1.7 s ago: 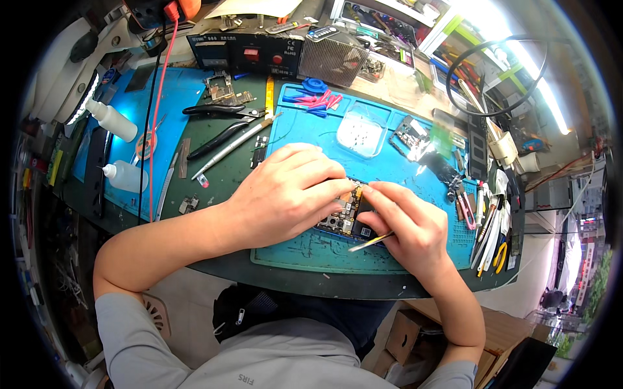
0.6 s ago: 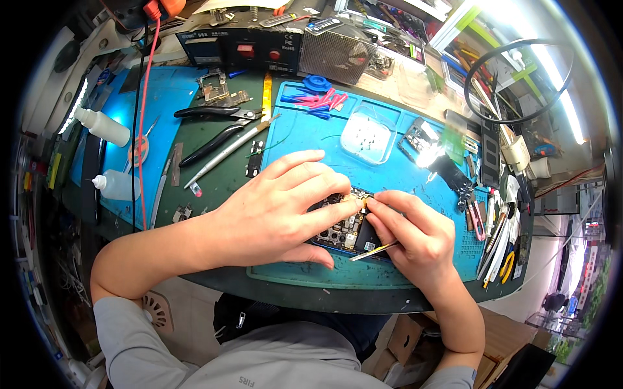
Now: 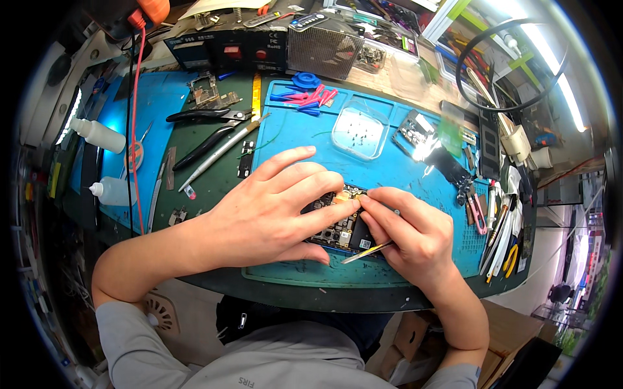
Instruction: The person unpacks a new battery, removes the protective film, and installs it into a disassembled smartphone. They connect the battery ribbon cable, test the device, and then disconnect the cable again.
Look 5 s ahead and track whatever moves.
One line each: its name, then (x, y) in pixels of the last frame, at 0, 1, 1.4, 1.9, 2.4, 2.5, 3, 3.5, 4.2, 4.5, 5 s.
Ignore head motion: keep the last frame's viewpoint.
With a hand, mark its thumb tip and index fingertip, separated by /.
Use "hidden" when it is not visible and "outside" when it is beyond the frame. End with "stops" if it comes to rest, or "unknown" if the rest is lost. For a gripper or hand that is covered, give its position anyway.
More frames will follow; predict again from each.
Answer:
blue smartphone with open back: (358, 223) (358, 223) (358, 223) (358, 223) (358, 223) (358, 223) (358, 223) (358, 223) (358, 223) (370, 217) (383, 225)
metal tweezers with yellow band: (374, 249) (372, 250) (375, 253) (371, 253) (371, 257) (372, 260) (371, 262) (370, 262) (446, 221) (450, 225) (456, 233)
left hand: (322, 260)/(356, 207) (320, 265)/(349, 207) (321, 263)/(351, 205) (320, 262)/(349, 206) (321, 262)/(349, 206) (321, 261)/(348, 208) (320, 260)/(349, 209) (321, 256)/(348, 209) (323, 244)/(356, 187) (310, 232)/(349, 159) (338, 243)/(390, 169)
right hand: (368, 214)/(372, 201) (385, 226)/(371, 198) (385, 226)/(373, 200) (382, 227)/(374, 202) (382, 229)/(372, 204) (382, 231)/(371, 206) (381, 235)/(368, 210) (380, 235)/(367, 209) (457, 246)/(467, 229) (416, 253)/(436, 225) (407, 238)/(413, 234)

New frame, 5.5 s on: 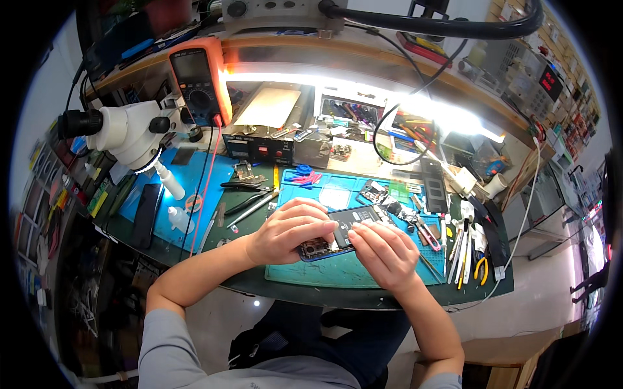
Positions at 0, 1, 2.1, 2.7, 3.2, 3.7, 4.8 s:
blue smartphone with open back: (341, 233) (327, 222) stops
left hand: (320, 242)/(339, 221) (320, 214)/(306, 178) (326, 217)/(312, 178) stops
right hand: (359, 244)/(353, 233) (329, 242)/(338, 200) (334, 244)/(341, 205) stops

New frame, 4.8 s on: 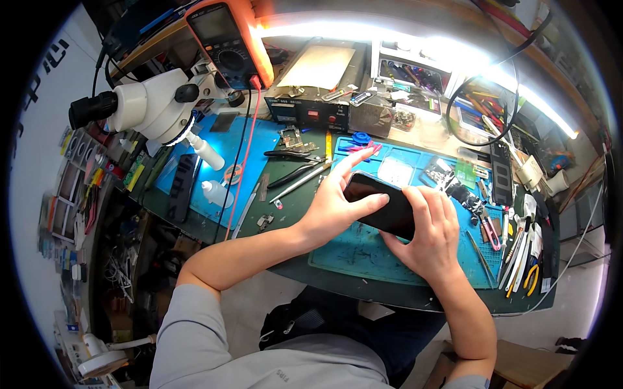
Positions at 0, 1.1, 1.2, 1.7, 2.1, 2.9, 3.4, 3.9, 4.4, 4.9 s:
blue smartphone with open back: (386, 208) (403, 260) (403, 262) (401, 219) (397, 207) (399, 211) (406, 230) (406, 258) (407, 255) (410, 189)
left hand: (385, 202)/(375, 152) (385, 276)/(393, 260) (386, 279)/(395, 269) (386, 227)/(377, 158) (385, 207)/(369, 145) (384, 219)/(381, 144) (383, 242)/(393, 198) (382, 282)/(394, 288) (387, 269)/(401, 258) (385, 197)/(348, 121)
right hand: (393, 228)/(405, 186) (412, 228)/(414, 281) (413, 229)/(416, 284) (415, 214)/(410, 214) (404, 220)/(407, 186) (411, 210)/(406, 213) (418, 208)/(411, 244) (419, 228)/(404, 282) (420, 222)/(408, 275) (405, 210)/(438, 166)

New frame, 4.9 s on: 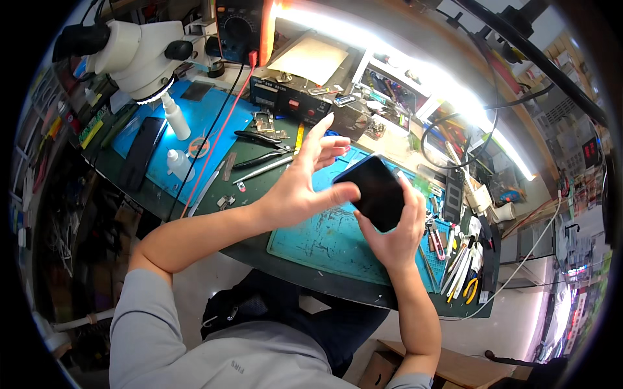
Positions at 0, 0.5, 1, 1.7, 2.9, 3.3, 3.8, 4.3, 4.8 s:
blue smartphone with open back: (373, 193) (365, 188) (358, 187) (367, 235) (362, 237) stops
metal tweezers with yellow band: (428, 267) (428, 267) (428, 267) (428, 267) (428, 267) (428, 267) (428, 267) (408, 246) (386, 222)
black motherboard cover with film flap: (404, 191) (404, 191) (404, 191) (404, 191) (420, 179) (456, 227) (442, 232) stops
left hand: (355, 195)/(330, 118) (344, 184)/(358, 178) (341, 179)/(347, 186) (319, 135)/(334, 126) (251, 249)/(254, 206) (320, 206)/(329, 195) (330, 203)/(332, 199) (328, 204)/(333, 201) (320, 197)/(330, 188)
right hand: (363, 210)/(404, 177) (379, 198)/(379, 180) (368, 206)/(368, 186) (372, 262)/(370, 245) (405, 187)/(424, 162) (447, 236)/(463, 214) (440, 240)/(449, 239) (440, 263)/(446, 260) (361, 222)/(362, 212)

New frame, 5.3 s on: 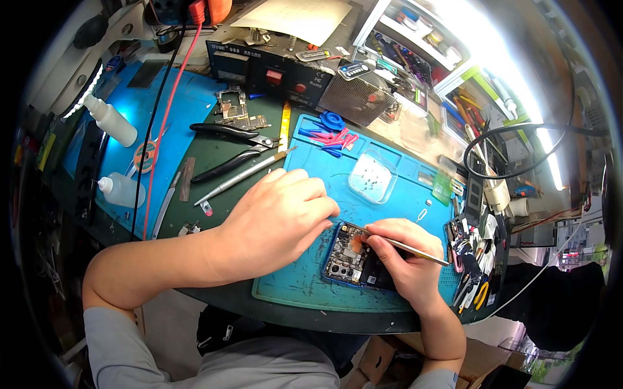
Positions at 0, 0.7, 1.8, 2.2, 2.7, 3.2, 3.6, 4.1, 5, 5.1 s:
metal tweezers with yellow band: (404, 247) (394, 252) (485, 267) (440, 260) (432, 262) stops
black motherboard cover with film flap: (461, 245) (461, 245) (461, 245) (461, 245) (456, 234) (440, 280) (341, 358) (369, 277) (357, 271) (357, 270)
left hand: (322, 227)/(328, 217) (322, 228)/(332, 218) (334, 211)/(371, 196) (313, 192)/(361, 172) (90, 313)/(97, 307) (234, 303)/(243, 262) (314, 346)/(355, 301) (302, 274)/(327, 226) (307, 281)/(330, 254) (310, 285)/(331, 253)
right hand: (369, 240)/(368, 228) (363, 246)/(364, 230) (475, 247)/(467, 236) (439, 272)/(444, 261) (440, 237)/(465, 216) (421, 281)/(443, 248) (343, 352)/(351, 317) (367, 282)/(389, 237) (358, 279)/(364, 232) (357, 278)/(364, 233)

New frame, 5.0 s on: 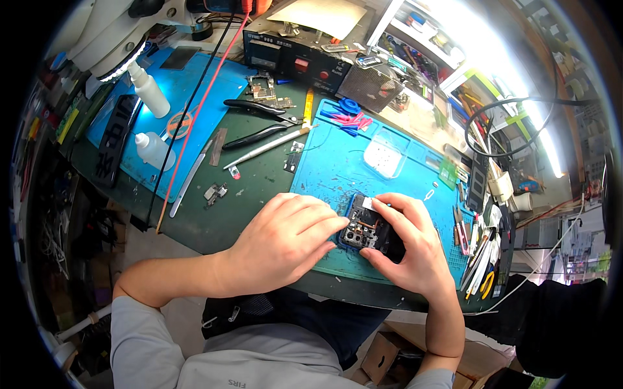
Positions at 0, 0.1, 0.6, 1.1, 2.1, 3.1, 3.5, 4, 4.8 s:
left hand: (323, 250)/(347, 219) (326, 254)/(347, 221) (331, 268)/(348, 219) (326, 256)/(349, 218) (329, 231)/(355, 202) (327, 219)/(348, 200) (333, 228)/(353, 200) (326, 231)/(353, 201) (337, 236)/(367, 200)
right hand: (371, 251)/(377, 203) (370, 251)/(378, 204) (370, 252)/(376, 205) (367, 255)/(372, 207) (365, 253)/(374, 202) (363, 247)/(366, 203) (362, 249)/(359, 222) (362, 249)/(358, 228) (366, 245)/(372, 204)

